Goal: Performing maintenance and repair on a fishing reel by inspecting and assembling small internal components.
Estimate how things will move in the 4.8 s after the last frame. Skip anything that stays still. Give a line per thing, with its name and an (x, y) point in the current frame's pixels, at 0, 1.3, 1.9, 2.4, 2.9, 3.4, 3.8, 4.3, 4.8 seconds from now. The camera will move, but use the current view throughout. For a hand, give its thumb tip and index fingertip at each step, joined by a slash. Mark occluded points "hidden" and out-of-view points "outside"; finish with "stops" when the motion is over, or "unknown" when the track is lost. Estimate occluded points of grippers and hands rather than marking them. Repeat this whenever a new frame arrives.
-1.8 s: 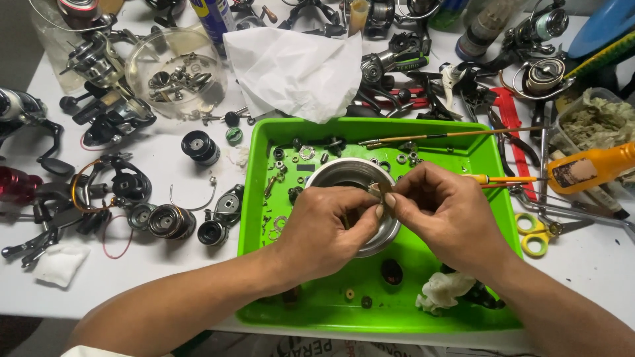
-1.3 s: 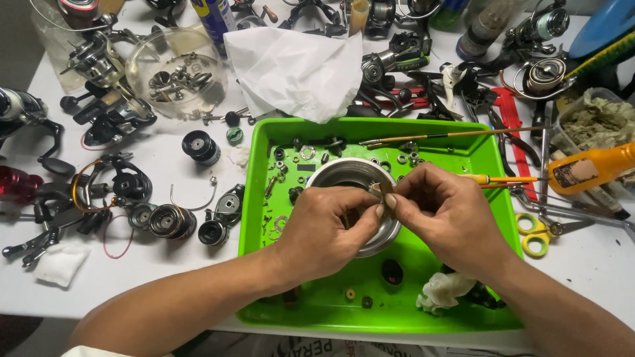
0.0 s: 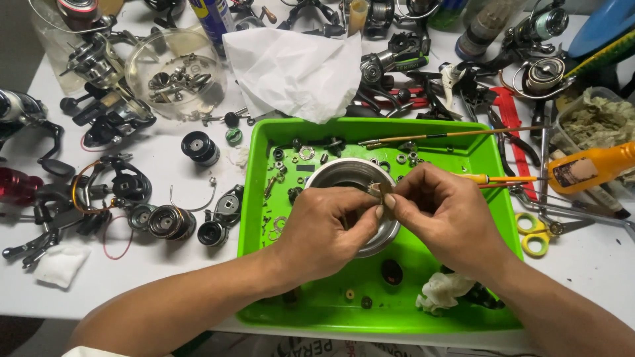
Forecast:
small silver metal reel gear: (376, 192) (377, 192) (386, 201) (383, 197) stops
small brown sandpaper piece: (385, 189) (385, 191) (399, 182) (397, 184) (387, 189) (382, 190) (382, 190) (387, 190) (393, 188)
left hand: (381, 209)/(384, 217) (381, 210)/(381, 224) (379, 208)/(389, 216) (382, 206)/(389, 209) (382, 207)/(379, 218) (385, 215)/(368, 233) (382, 214)/(376, 230) (381, 212)/(368, 233) (377, 209)/(363, 230)
right hand: (387, 201)/(395, 204) (387, 204)/(397, 208) (401, 195)/(407, 191) (399, 196)/(413, 199) (391, 202)/(390, 199) (385, 205)/(388, 202) (387, 206)/(390, 200) (391, 204)/(398, 202) (401, 201)/(398, 187)

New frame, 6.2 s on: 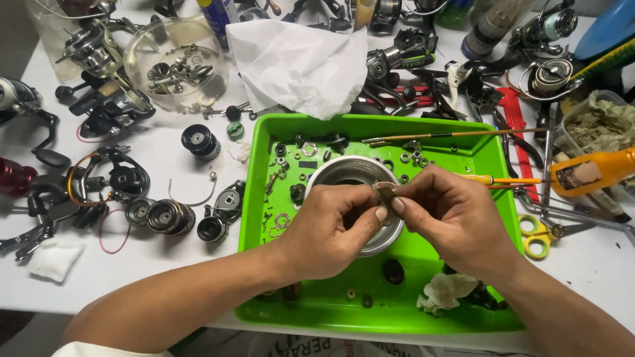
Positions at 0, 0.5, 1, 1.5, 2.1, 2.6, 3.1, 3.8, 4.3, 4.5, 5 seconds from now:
right hand: (396, 206)/(396, 201) (396, 208)/(404, 209) stops

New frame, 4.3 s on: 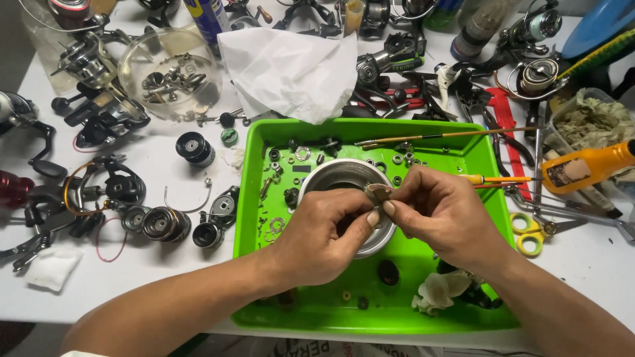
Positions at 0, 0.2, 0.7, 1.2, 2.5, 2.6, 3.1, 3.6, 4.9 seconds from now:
left hand: (377, 215)/(366, 231) (378, 216)/(367, 231) (376, 216)/(364, 231) (379, 215)/(370, 230) (374, 210)/(362, 230) (377, 213)/(367, 232) (374, 210)/(362, 232) (378, 213)/(371, 231) (374, 206)/(353, 227)

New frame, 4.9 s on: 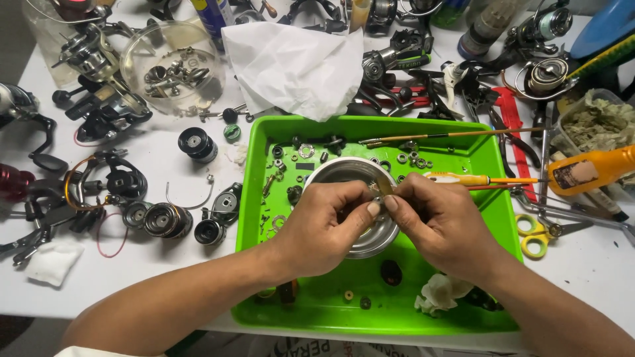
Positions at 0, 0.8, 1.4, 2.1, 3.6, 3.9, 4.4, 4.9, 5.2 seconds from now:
left hand: (379, 206)/(357, 227) (384, 213)/(381, 230) (383, 212)/(373, 231) (382, 212)/(373, 231) (380, 211)/(379, 228) (380, 210)/(373, 229) (381, 209)/(368, 230) (381, 211)/(377, 228) (382, 210)/(370, 230)

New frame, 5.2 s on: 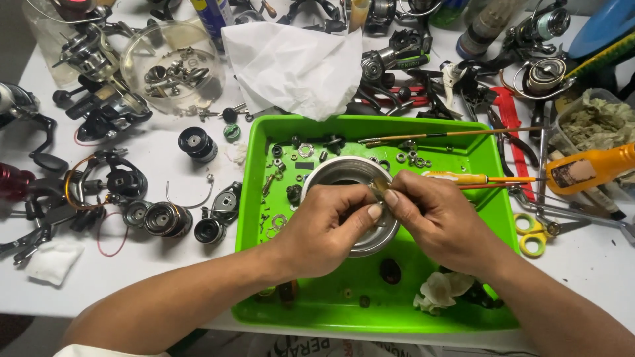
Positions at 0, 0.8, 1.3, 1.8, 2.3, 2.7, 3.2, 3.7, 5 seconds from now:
small brown sandpaper piece: (382, 185) (391, 179) (382, 186) (383, 186) (382, 187) (383, 184) (383, 184) (383, 184) (394, 176)
left hand: (380, 208)/(369, 228) (375, 200)/(372, 221) (377, 201)/(377, 221) (379, 201)/(379, 222) (376, 199)/(378, 218) (378, 202)/(377, 220) (378, 202)/(377, 220) (380, 206)/(382, 221) (369, 195)/(374, 214)
right hand: (387, 196)/(405, 215) (399, 184)/(399, 209) (387, 194)/(398, 218) (389, 196)/(402, 219) (388, 196)/(400, 219) (389, 192)/(400, 218) (388, 192)/(400, 217) (390, 191)/(398, 217) (403, 181)/(400, 210)

